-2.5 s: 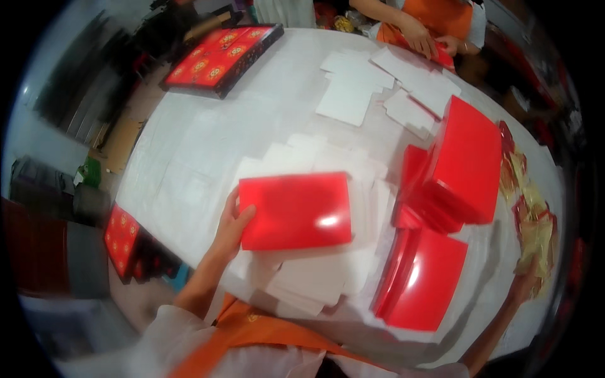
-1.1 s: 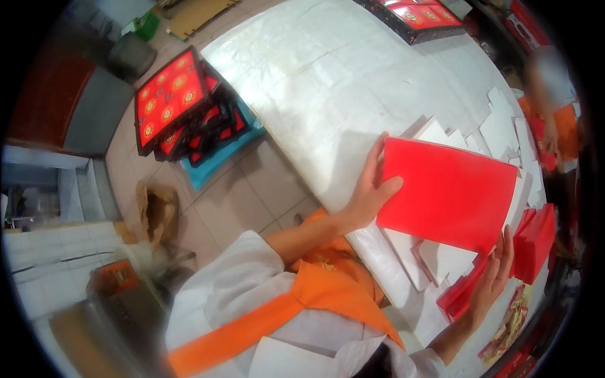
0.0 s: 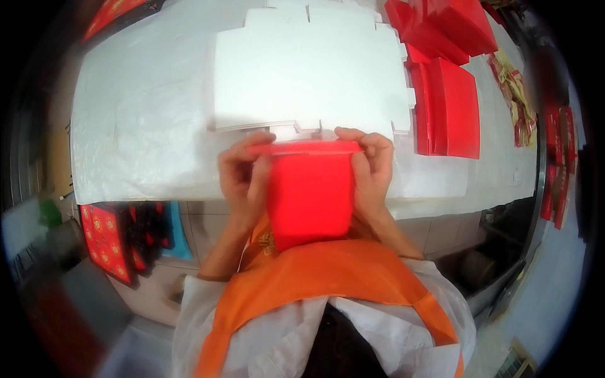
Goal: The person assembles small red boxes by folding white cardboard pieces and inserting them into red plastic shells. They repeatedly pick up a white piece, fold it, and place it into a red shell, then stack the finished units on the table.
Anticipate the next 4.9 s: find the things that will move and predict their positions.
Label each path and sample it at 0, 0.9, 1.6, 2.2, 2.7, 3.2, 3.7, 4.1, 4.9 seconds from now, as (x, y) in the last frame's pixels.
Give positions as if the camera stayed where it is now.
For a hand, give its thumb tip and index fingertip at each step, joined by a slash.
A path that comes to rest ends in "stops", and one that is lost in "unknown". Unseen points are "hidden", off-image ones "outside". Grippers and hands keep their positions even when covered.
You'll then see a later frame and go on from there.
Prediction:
red cardboard box: (311, 193) (316, 191) (480, 128) (468, 98) stops
black tray of red patterned boxes: (118, 13) (118, 13) (118, 13) (118, 13) (118, 13) (118, 13) outside (92, 90) (94, 230)
left hand: (272, 162)/(258, 150) (274, 160)/(277, 160) (458, 152)/(442, 96) (234, 83)/(211, 63) (230, 92)/(209, 76) (184, 45)/(176, 37) (151, 18)/(142, 22) (163, 168)/(149, 173) (160, 259)/(161, 248)
right hand: (353, 154)/(356, 143) (354, 153)/(352, 153) (504, 86)/(495, 76) (450, 128)/(458, 102) unknown

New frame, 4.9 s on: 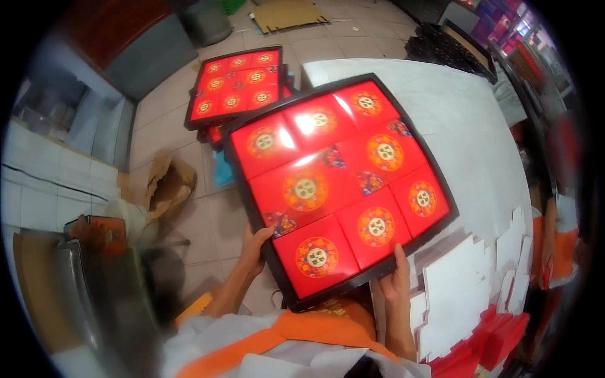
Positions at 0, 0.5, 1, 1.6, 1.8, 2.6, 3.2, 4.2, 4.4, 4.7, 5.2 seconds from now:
black tray of red patterned boxes: (340, 180) (230, 144) (214, 56) (234, 74) (231, 77) (217, 92) stops
red cardboard box: (456, 293) (456, 293) (456, 293) (456, 293) (456, 293) (456, 293) (456, 293) (452, 299) (441, 287) (432, 289) (452, 294)
left hand: (271, 227)/(270, 214) (191, 224)/(198, 214) (176, 98)/(181, 94) (219, 114)/(217, 119) (222, 118)/(215, 121) (401, 237)/(406, 217) (424, 265)/(433, 249) (445, 270)/(453, 248) (424, 253)/(428, 235) (417, 255)/(419, 246) (446, 257)/(444, 239)
right hand: (396, 245)/(391, 236) (303, 180)/(309, 168) (314, 135)/(320, 113) (311, 131)/(318, 114) (307, 129)/(314, 113) (429, 303)/(442, 291) unknown

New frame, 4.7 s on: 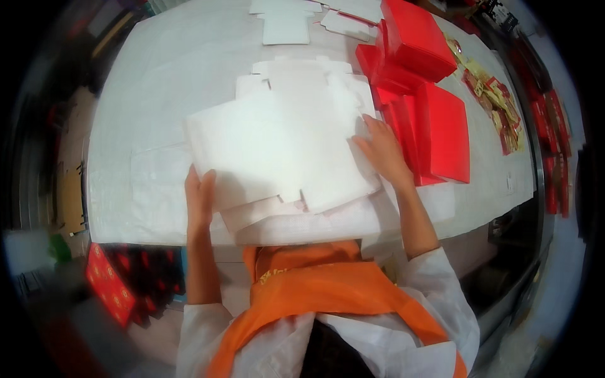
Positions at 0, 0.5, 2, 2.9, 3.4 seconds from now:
red cardboard box: (284, 142) (292, 118) (313, 209) (310, 217) (314, 221)
left hand: (212, 174)/(211, 165) (200, 154)/(195, 143) (278, 195)/(265, 186) (290, 185)/(289, 179) (296, 188)/(295, 183)
right hand: (361, 139)/(368, 116) (377, 150)/(382, 130) (321, 158)/(308, 148) (316, 168)/(296, 160) (320, 181)/(304, 162)

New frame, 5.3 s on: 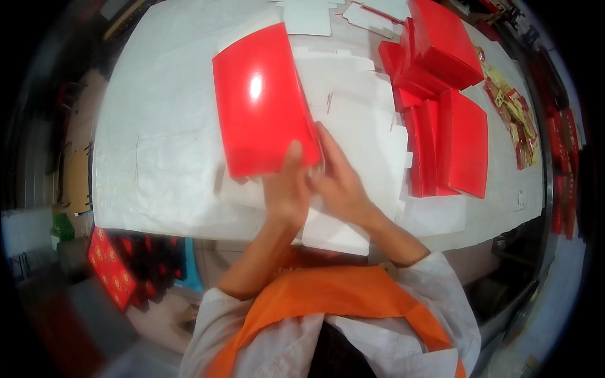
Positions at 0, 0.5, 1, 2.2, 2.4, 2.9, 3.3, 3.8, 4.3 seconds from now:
red cardboard box: (265, 104) (270, 107) (261, 105) (267, 110) (263, 114) (276, 112) (279, 116) (326, 190) (228, 204)
left hand: (299, 147)/(290, 123) (311, 160)/(294, 134) (303, 158)/(294, 138) (304, 159)/(301, 140) (307, 161)/(303, 141) (310, 162)/(304, 140) (314, 169)/(309, 155) (276, 273)/(284, 265) (187, 214)/(199, 196)
right hand: (322, 160)/(325, 123) (332, 141)/(329, 113) (325, 162)/(326, 124) (328, 154)/(321, 127) (328, 156)/(322, 131) (328, 156)/(318, 121) (320, 172)/(329, 136) (363, 172)/(387, 128) (355, 252)/(343, 225)

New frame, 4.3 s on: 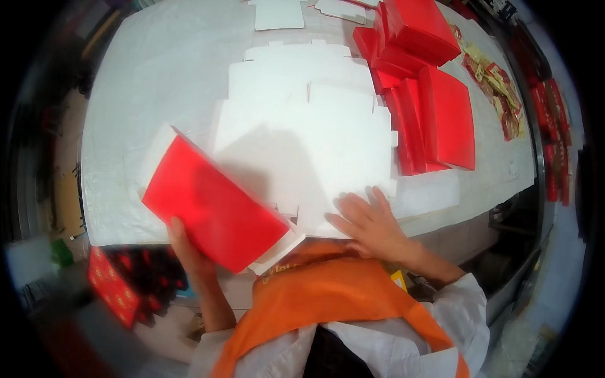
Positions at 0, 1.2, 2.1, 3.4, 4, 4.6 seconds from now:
red cardboard box: (217, 203) (299, 215) (303, 216) (260, 129) (263, 130) (282, 135)
red snack packet: hidden hidden hidden (478, 67) (482, 70) (462, 109)
left hand: (177, 218)/(188, 199) (267, 209)/(258, 193) (269, 196)/(269, 193) (224, 127)/(224, 125) (224, 126)/(223, 123) (224, 157)/(217, 136)
right hand: (350, 237)/(334, 211) (331, 175)/(317, 170) (327, 169)/(321, 167) (476, 104)/(483, 98) (484, 72)/(484, 66) (464, 124)/(477, 90)

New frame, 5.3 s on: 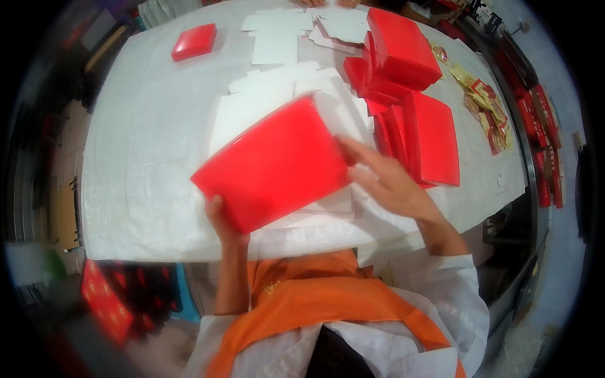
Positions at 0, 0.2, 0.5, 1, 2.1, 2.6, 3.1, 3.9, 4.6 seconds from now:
red cardboard box: (274, 165) (292, 164) (334, 233) (311, 241) (314, 240) (367, 211) (438, 143) (427, 134) (429, 130)
left hand: (216, 193)/(223, 177) (246, 204)/(250, 186) (280, 273)/(265, 237) (276, 225)/(275, 214) (284, 217)/(286, 218) (333, 251)/(316, 206) (423, 172)/(404, 142) (407, 158)/(383, 135) (218, 178)/(211, 162)
right hand: (355, 169)/(343, 139) (360, 169)/(356, 140) (357, 188)/(347, 173) (345, 205)/(339, 202) (347, 204)/(343, 207) (408, 191)/(418, 163) (465, 112)/(454, 106) (478, 148)/(469, 138) (310, 187)/(304, 160)

